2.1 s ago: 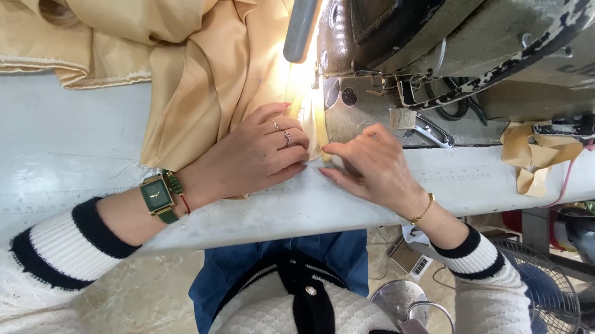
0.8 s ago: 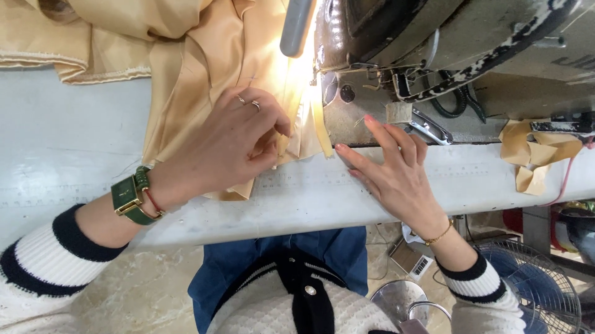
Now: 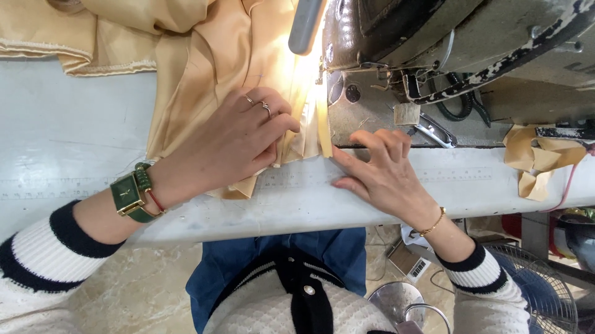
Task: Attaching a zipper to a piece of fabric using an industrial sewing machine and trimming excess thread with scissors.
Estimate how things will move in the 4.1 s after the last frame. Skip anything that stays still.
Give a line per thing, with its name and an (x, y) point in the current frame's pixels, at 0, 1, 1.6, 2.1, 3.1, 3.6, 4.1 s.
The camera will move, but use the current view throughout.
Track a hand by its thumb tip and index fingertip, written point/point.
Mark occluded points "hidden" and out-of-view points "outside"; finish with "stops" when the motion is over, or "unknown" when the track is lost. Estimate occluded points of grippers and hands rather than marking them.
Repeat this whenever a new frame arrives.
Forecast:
left hand: (276, 138)/(291, 129) (298, 134)/(296, 140) (301, 134)/(297, 140) (298, 133)/(294, 143) (304, 148)/(310, 138) (299, 163)/(314, 140) (297, 161)/(321, 139)
right hand: (332, 183)/(334, 155) (313, 158)/(329, 144) (322, 141)/(336, 157) (327, 140)/(345, 160) (317, 164)/(317, 154) (318, 177)/(325, 160) (375, 87)/(372, 64)

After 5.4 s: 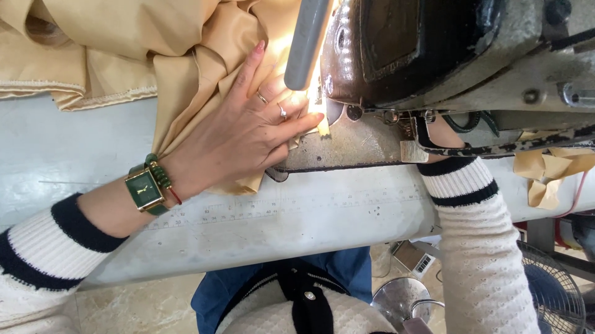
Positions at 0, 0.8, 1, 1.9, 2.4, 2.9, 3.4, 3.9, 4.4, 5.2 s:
golden satin garment with zipper: (205, 63) (203, 66) (201, 65) (199, 61) (201, 57) (199, 54) (198, 52) (196, 47) (194, 44) (179, 41)
left hand: (288, 137)/(320, 115) (286, 136)/(317, 115) (288, 140)/(318, 113) (288, 137)/(318, 114) (289, 138)/(323, 114) (291, 134)/(307, 112) (288, 126)/(301, 116) (285, 108)/(293, 106) (288, 102)/(295, 101) (284, 103)/(293, 97)
right hand: (356, 113)/(373, 103) (332, 145)/(325, 137) (346, 145)/(327, 122) (344, 164)/(348, 162) (329, 137)/(326, 130) (333, 143)/(323, 128) (333, 144)/(323, 128) (331, 142)/(325, 116) (329, 141)/(324, 112) (473, 153)/(496, 151)

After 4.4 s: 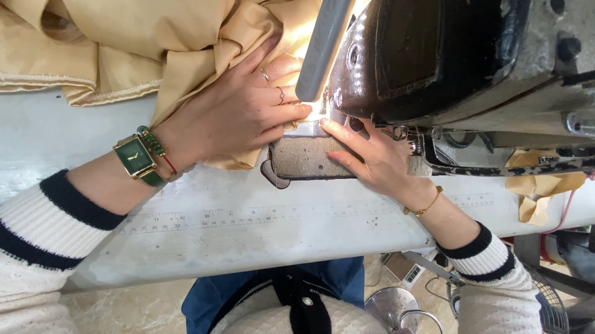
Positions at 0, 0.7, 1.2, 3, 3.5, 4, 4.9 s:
golden satin garment with zipper: (203, 51) (188, 47) (186, 39) (181, 42) (172, 48) (168, 50) (180, 78)
metal thread snips: (445, 172) (445, 172) (445, 172) (445, 172) (445, 172) (445, 172) (294, 157)
left hand: (292, 112)/(299, 111) (289, 113)/(297, 108) (292, 114)/(308, 106) (275, 102)/(295, 93) (288, 118)/(287, 77) (260, 105)/(252, 114) (274, 156)/(277, 153)
right hand: (330, 152)/(326, 123) (469, 170)/(491, 170) (542, 183)/(551, 160) unknown

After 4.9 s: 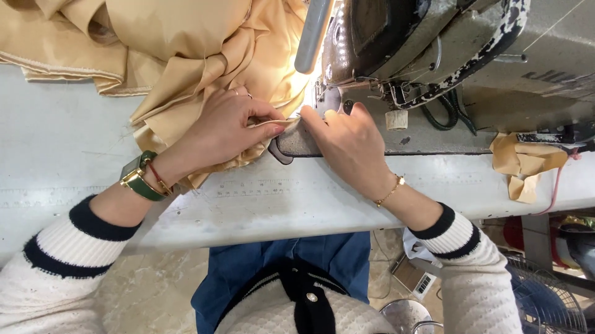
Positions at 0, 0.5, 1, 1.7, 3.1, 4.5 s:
golden satin garment with zipper: (205, 65) (204, 112) (191, 111) (173, 122) (184, 125) (193, 121)
metal thread snips: (297, 114) (351, 146) (337, 175) (309, 134) hidden (413, 149)
left hand: (281, 131)/(283, 131) (253, 237)/(272, 204) (284, 132)/(294, 98) (264, 151)/(272, 113) (307, 131)/(298, 133) (282, 156)/(278, 163)
right hand: (313, 117)/(308, 115) (329, 152)/(336, 130) (327, 167)/(323, 138) (310, 132)/(315, 133) (312, 142)/(320, 140) (397, 164)/(421, 121)

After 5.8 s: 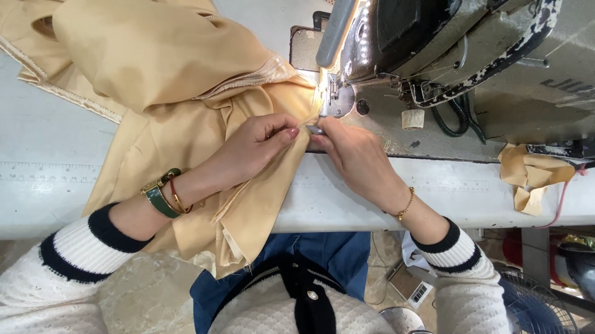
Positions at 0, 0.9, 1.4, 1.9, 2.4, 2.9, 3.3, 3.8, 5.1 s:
golden satin garment with zipper: (200, 111) (215, 148) (194, 149) (202, 142) (201, 145) (215, 141) (198, 148) (206, 134) (207, 132)
metal thread snips: (315, 130) (346, 178) (331, 223) (332, 199) (320, 198) (329, 182) stops
left hand: (291, 129)/(305, 136) (238, 84)/(237, 86) (250, 166)/(239, 152) (246, 197)/(248, 179) (227, 186)/(231, 171) (226, 196)/(221, 176) (175, 237)/(149, 223) (208, 182)/(179, 182) (225, 168)/(213, 177)
right hand: (317, 138)/(322, 139) (331, 170)/(342, 155) (330, 162)/(327, 154) (339, 157)/(334, 149) (338, 168)/(330, 156) (370, 176)/(373, 176) (425, 170)/(427, 159) (381, 147)/(376, 138) (385, 133)/(381, 137)

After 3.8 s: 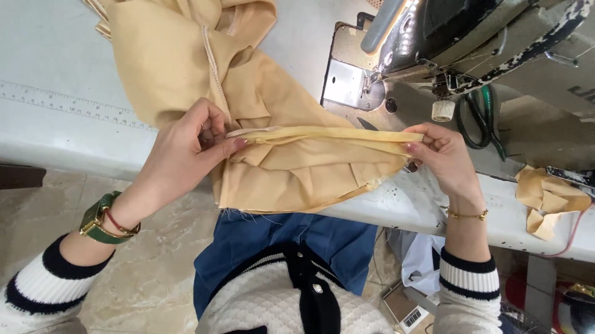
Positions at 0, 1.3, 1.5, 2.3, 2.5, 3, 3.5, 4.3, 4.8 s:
left hand: (243, 143)/(218, 138) (261, 132)/(248, 139) (260, 127)/(251, 136) (259, 124)/(255, 131) (264, 135)/(256, 124) (268, 136)/(275, 135) (271, 140)/(281, 142) (280, 145)/(284, 156) (287, 144)/(282, 159)
right hand: (404, 144)/(400, 136) (409, 131)/(405, 135) (411, 131)/(406, 133) (367, 145)/(370, 137) (343, 148)/(335, 137) (306, 146)/(296, 138) (300, 140)/(291, 131) (296, 151)/(291, 147) (296, 148)/(295, 146)

